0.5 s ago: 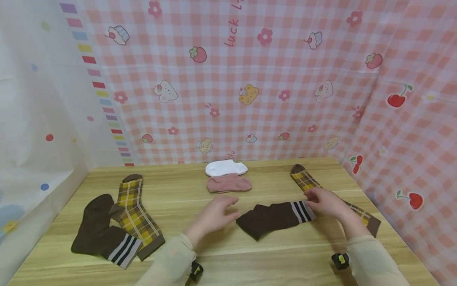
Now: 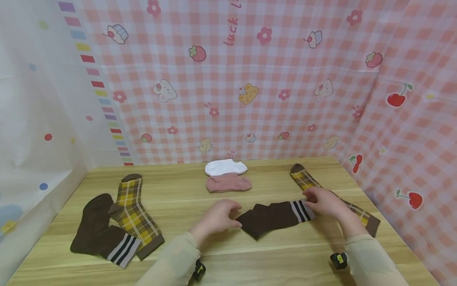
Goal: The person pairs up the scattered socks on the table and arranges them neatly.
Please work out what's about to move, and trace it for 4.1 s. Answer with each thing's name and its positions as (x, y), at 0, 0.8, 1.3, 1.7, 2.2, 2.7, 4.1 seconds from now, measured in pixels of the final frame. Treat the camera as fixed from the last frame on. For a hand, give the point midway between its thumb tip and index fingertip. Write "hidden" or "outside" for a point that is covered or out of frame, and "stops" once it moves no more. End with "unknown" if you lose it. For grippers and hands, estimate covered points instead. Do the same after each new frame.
dark brown sock with striped cuff: (273, 217) (272, 218) (272, 220) (268, 208) (257, 199) (246, 195) (228, 178)
left hand: (239, 213) (239, 220) (239, 218) (234, 210) (226, 202) (213, 197) (199, 177)
right hand: (299, 197) (296, 205) (299, 203) (300, 193) (298, 186) (287, 184) (268, 164)

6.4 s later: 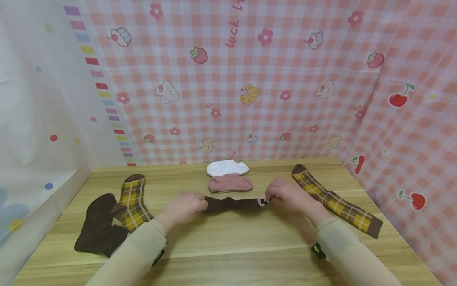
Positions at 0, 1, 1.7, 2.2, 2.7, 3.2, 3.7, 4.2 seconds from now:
left hand: (200, 207) (199, 208) (198, 208) (198, 207) (198, 211) (197, 213) (200, 207) (197, 196)
right hand: (267, 196) (268, 201) (271, 197) (272, 196) (271, 198) (270, 199) (261, 195) (251, 190)

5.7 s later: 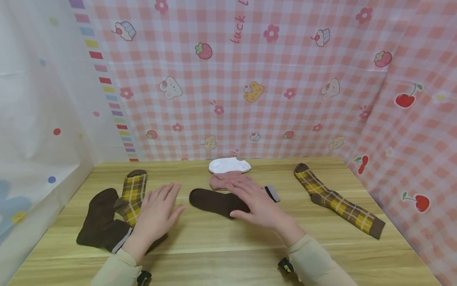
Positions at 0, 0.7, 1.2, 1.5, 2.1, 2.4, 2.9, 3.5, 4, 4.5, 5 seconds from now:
dark brown sock with striped cuff: (104, 229) (104, 229) (104, 229) (104, 229) (104, 229) (104, 229) (104, 229) (104, 229) (120, 224) (120, 226) (119, 228)
left hand: (184, 193) (159, 187) (147, 182) (140, 182) (124, 183) (118, 184) (112, 187) (108, 192) (105, 192) (101, 197) (103, 199)
right hand: (228, 197) (206, 206) (189, 212) (178, 217) (156, 227) (146, 231) (139, 237) (136, 241) (135, 244) (138, 238) (139, 236)

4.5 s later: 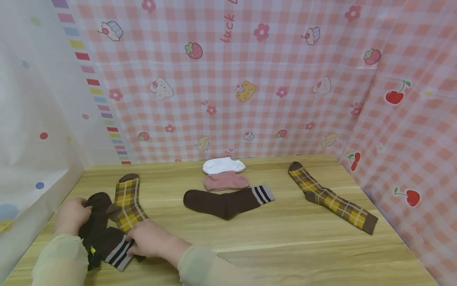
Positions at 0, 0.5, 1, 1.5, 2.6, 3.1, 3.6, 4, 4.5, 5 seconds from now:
dark brown sock with striped cuff: (99, 234) (99, 235) (97, 235) (97, 232) (110, 213) (130, 203) (153, 198) (176, 196) (198, 195) (215, 193)
left hand: (92, 202) (94, 203) (92, 200) (86, 195) (89, 182) (109, 177) (125, 175) (144, 180) (165, 182) (182, 182)
right hand: (131, 242) (132, 240) (131, 235) (134, 233) (152, 208) (174, 191) (195, 179) (217, 175) (236, 170) (251, 164)

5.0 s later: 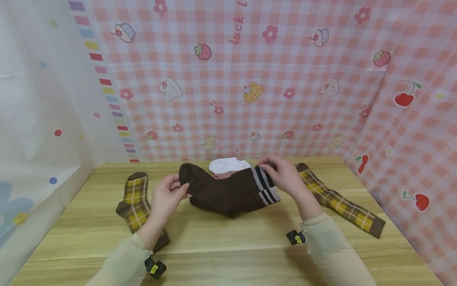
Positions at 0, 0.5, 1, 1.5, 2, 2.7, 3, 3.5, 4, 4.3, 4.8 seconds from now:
dark brown sock with striped cuff: (222, 191) (229, 194) (231, 198) stops
left hand: (189, 181) (196, 184) (199, 189) (199, 192) (198, 195) (196, 196) (196, 196) (194, 197) (190, 189) (202, 188) (228, 211)
right hand: (257, 165) (262, 166) (262, 172) (260, 174) (260, 176) (259, 179) (260, 181) (260, 184) (262, 182) (261, 181) (256, 193)

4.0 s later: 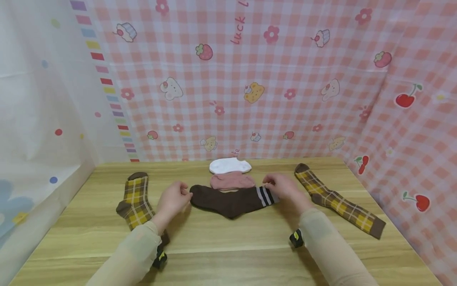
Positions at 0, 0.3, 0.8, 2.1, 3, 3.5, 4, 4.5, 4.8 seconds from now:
left hand: (191, 189) (203, 188) (228, 211) (231, 224) (232, 224) (236, 219) (243, 212) (248, 207) (252, 205)
right hand: (262, 182) (261, 182) (257, 194) (256, 199) (262, 194) (273, 189) (287, 186) (298, 186) (303, 188)

